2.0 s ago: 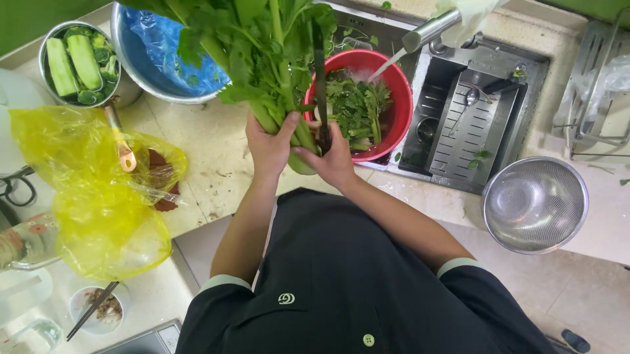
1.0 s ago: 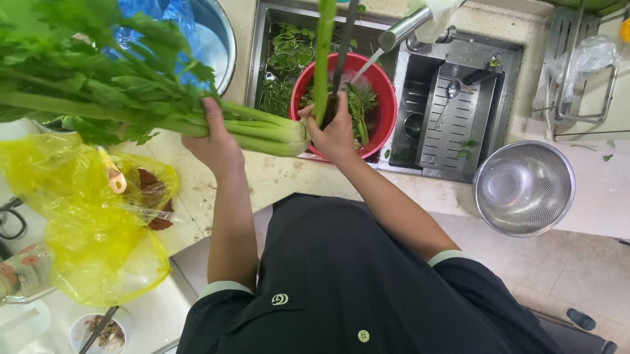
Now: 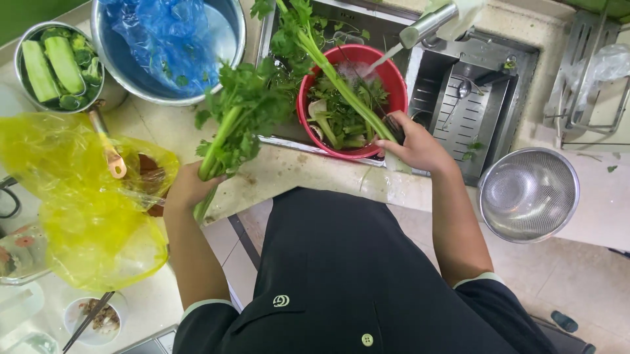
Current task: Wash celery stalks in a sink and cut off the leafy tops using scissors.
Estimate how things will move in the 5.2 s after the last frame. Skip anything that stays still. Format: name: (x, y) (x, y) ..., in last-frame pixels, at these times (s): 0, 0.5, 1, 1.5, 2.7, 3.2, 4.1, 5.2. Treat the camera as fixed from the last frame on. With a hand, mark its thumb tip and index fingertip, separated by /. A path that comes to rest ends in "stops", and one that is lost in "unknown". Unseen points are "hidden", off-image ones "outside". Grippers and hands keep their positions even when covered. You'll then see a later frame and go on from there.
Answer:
dark kitchen knife: (374, 106) (378, 115) (374, 115) (392, 115) (351, 127) (348, 123) (364, 118) (352, 123)
single celery stalk: (340, 84) (336, 115) (341, 134) (314, 122) (312, 114) (314, 116) (325, 132) (325, 123)
left hand: (223, 175)/(214, 165) (238, 123)/(223, 100) (325, 143)/(337, 117) (306, 130)/(302, 120) (309, 122)/(305, 111) (309, 122)/(308, 113) (330, 138)/(330, 126) (328, 130)/(318, 127)
right hand: (377, 143)/(382, 128) (391, 162)/(394, 137) (394, 176)/(397, 136) (401, 153)/(403, 152) (358, 158)/(363, 157) (356, 156)/(360, 155) (361, 138)/(355, 143) (360, 162)/(365, 157)

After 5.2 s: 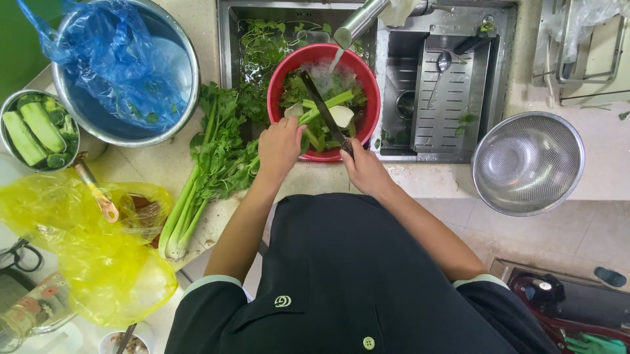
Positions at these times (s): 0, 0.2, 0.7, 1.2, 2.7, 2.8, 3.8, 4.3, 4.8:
leafy celery bunch: (205, 169) (205, 169) (205, 169) (205, 169) (175, 126) (192, 119) (146, 123) (76, 203) (197, 159)
dark kitchen knife: (327, 115) (324, 120) (319, 117) (378, 118) (266, 118) (259, 111) (289, 94) (384, 49) (321, 107)
single celery stalk: (300, 121) (287, 133) (284, 126) (305, 85) hidden hidden hidden hidden hidden
single celery stalk: hidden hidden hidden hidden hidden hidden (273, 71) (403, 44) (277, 94)
left hand: (304, 127)/(294, 126) (309, 129)/(299, 128) (305, 118)/(298, 112) (311, 86)/(306, 73) (224, 146)/(210, 138) (235, 137)/(222, 130) (217, 122)/(208, 121) (77, 191)/(92, 186) (207, 194)/(193, 185)
right hand: (342, 153)/(348, 146) (340, 156)/(345, 144) (336, 154)/(343, 141) (379, 151)/(379, 154) (276, 177)/(277, 154) (264, 173)/(266, 148) (271, 131)/(284, 115) (337, 106)/(354, 86) (333, 150)/(343, 121)

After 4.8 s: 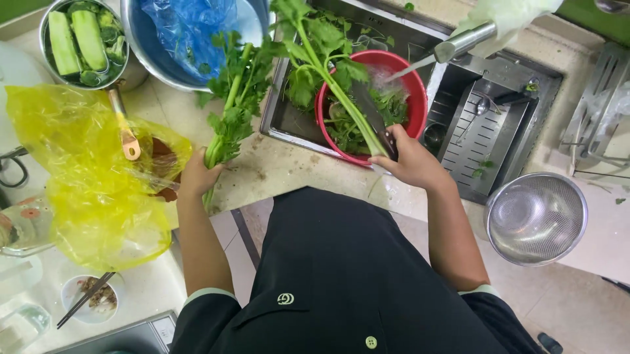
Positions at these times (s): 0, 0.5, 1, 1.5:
leafy celery bunch: (224, 128) (254, 144) stops
dark kitchen knife: (372, 116) (362, 111) (415, 147) (380, 131)
single celery stalk: (335, 90) (341, 108) (343, 134) (350, 125)
left hand: (224, 165)/(213, 151) (315, 126)/(323, 110) (334, 137)/(337, 124) (343, 132)/(338, 122)
right hand: (371, 159)/(387, 135) (371, 170)/(388, 143) (406, 159)/(413, 151) (382, 169)/(383, 170)

